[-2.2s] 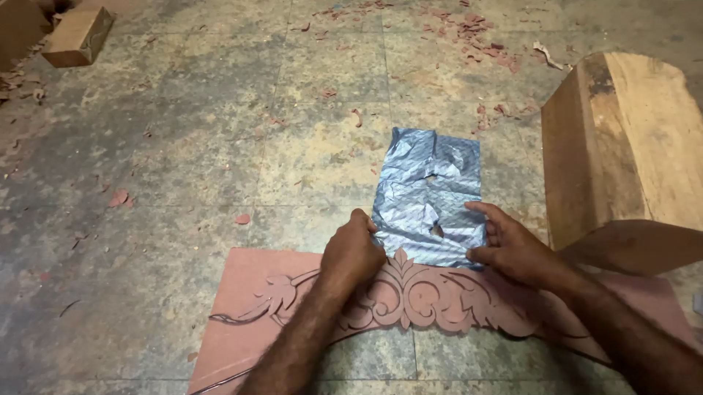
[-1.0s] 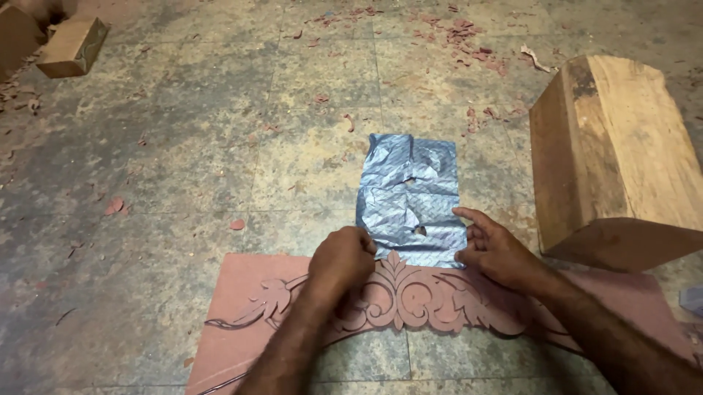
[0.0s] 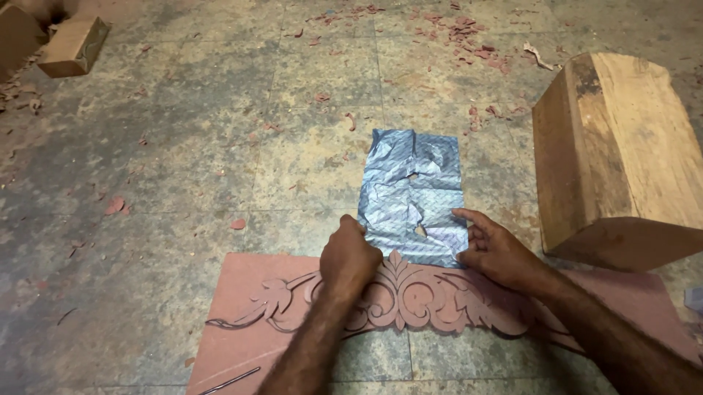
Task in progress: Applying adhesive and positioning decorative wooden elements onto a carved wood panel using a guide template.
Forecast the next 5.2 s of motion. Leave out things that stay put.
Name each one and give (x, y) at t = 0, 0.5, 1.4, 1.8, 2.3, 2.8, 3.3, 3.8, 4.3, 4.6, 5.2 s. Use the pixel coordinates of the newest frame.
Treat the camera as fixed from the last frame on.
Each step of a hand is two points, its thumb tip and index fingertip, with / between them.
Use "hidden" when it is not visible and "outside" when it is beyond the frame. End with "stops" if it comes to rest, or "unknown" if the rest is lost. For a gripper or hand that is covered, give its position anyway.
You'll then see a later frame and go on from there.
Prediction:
crumpled blue carbon paper sheet: (413, 197) (414, 198) (410, 198) (410, 197) (406, 198) (406, 196) (401, 193) (394, 191) stops
left hand: (369, 249)/(358, 230) (380, 252)/(363, 232) (374, 253)/(365, 240) (370, 253)/(365, 240) (364, 255)/(365, 244) (362, 257)/(363, 254) (365, 248)/(344, 230) (356, 249)/(350, 233) (361, 259)/(362, 246) (364, 259)/(369, 254) (365, 261)/(371, 255)
right hand: (459, 259)/(451, 213) (462, 259)/(452, 211) (457, 256)/(451, 208) (455, 256)/(450, 209) (453, 257)/(446, 210) (452, 256)/(448, 211) (408, 244)/(408, 235) (382, 249)/(397, 249) stops

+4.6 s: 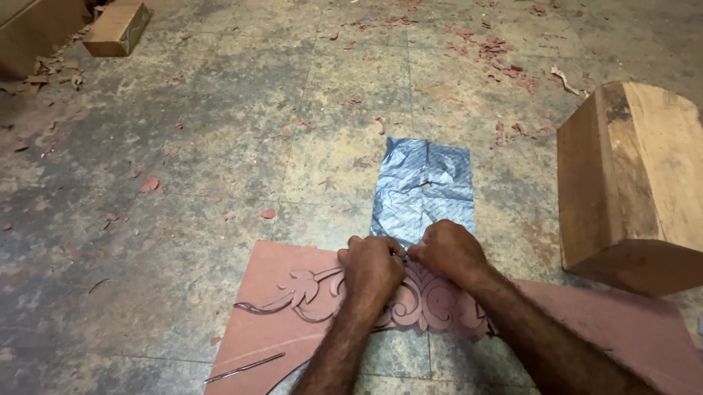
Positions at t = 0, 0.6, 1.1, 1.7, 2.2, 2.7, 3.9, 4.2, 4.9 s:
left hand: (396, 260)/(400, 256) (396, 262)/(401, 257) (396, 265)/(403, 265) (393, 270)/(403, 266) (392, 255)/(371, 236) (387, 260)/(379, 238) (380, 263)/(380, 253) (369, 264)/(370, 248) (381, 250)/(368, 231)
right hand: (409, 253)/(429, 252) (408, 254)/(429, 254) (412, 256)/(430, 258) (413, 256)/(432, 260) (410, 257)/(429, 259) (411, 256)/(429, 255) (473, 272)/(479, 253) (472, 275)/(474, 255) (481, 260)/(484, 248)

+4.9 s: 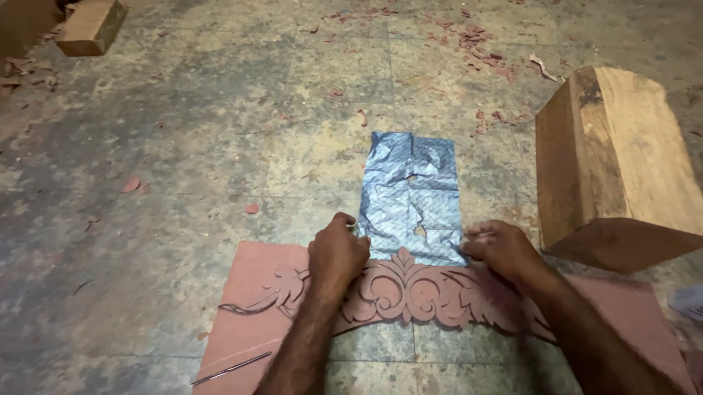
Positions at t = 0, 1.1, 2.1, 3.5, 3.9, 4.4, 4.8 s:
crumpled blue carbon paper sheet: (411, 197) (409, 198) (415, 199) (427, 202) (433, 202) (433, 197) (425, 198)
left hand: (365, 240)/(351, 223) (364, 247)/(353, 225) (373, 249)/(358, 224) (378, 254)/(370, 230) (380, 250)/(370, 229) (384, 238)/(374, 215) (389, 249)/(373, 223)
right hand: (464, 246)/(468, 234) (444, 240)/(454, 246) (469, 264)/(465, 241) (488, 266)/(495, 258) (497, 266)/(501, 257) (489, 263)/(478, 257) (468, 246)/(470, 248)

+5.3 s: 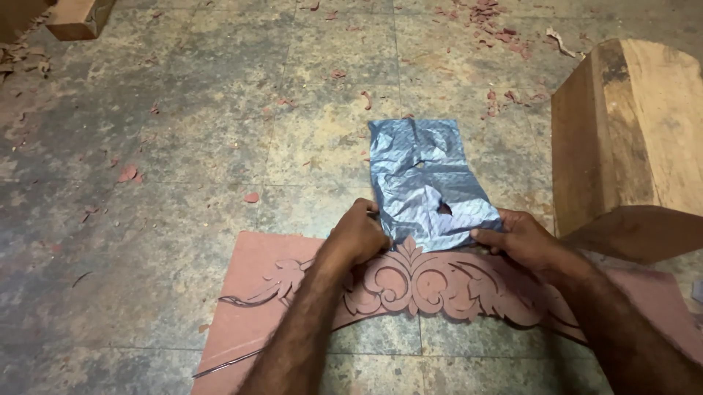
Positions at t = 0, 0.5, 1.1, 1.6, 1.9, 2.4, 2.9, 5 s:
left hand: (389, 242)/(372, 209) (388, 238)/(370, 211) (376, 240)/(370, 215) (384, 244)/(375, 214) (383, 244)/(378, 218) (382, 248)/(375, 223) (395, 245)/(381, 222) outside

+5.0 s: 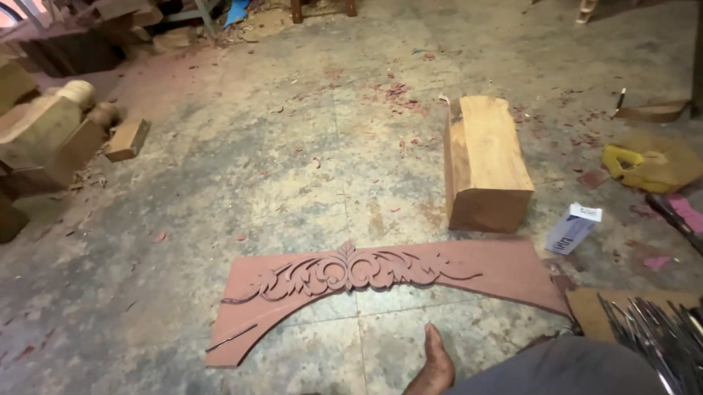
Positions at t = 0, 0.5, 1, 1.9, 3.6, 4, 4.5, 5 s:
crumpled blue carbon paper sheet: hidden hidden hidden hidden hidden (416, 316) (400, 328) (408, 340)
left hand: (308, 383)/(303, 373) outside (355, 323)/(348, 301) (354, 280)/(353, 273) (351, 284)/(352, 278) (347, 283)/(349, 271) (348, 277)/(352, 268) (348, 277)/(352, 267)

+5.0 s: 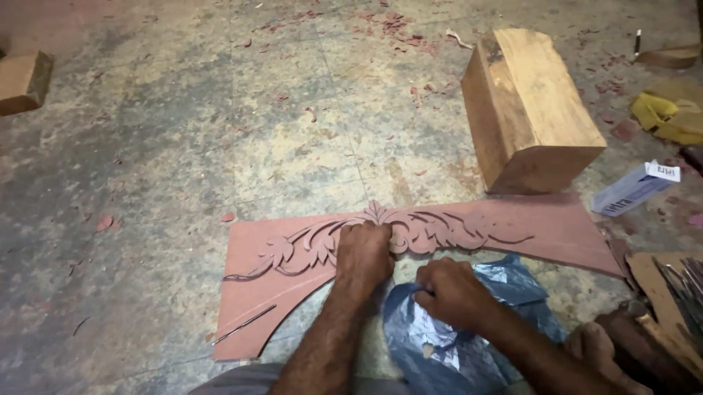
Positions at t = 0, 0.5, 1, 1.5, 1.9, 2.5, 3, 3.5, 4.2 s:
crumpled blue carbon paper sheet: (468, 321) (474, 319) (471, 314) (463, 316) (442, 320) (427, 317) (424, 316) (445, 317) (458, 313)
right hand: (419, 298)/(423, 286) (415, 275)/(434, 283) (414, 269)/(430, 269) (412, 266)/(426, 267) (414, 260)/(429, 268) (426, 259)/(432, 268) (437, 258)/(443, 260) (358, 345)/(366, 317) (401, 321)/(390, 289)

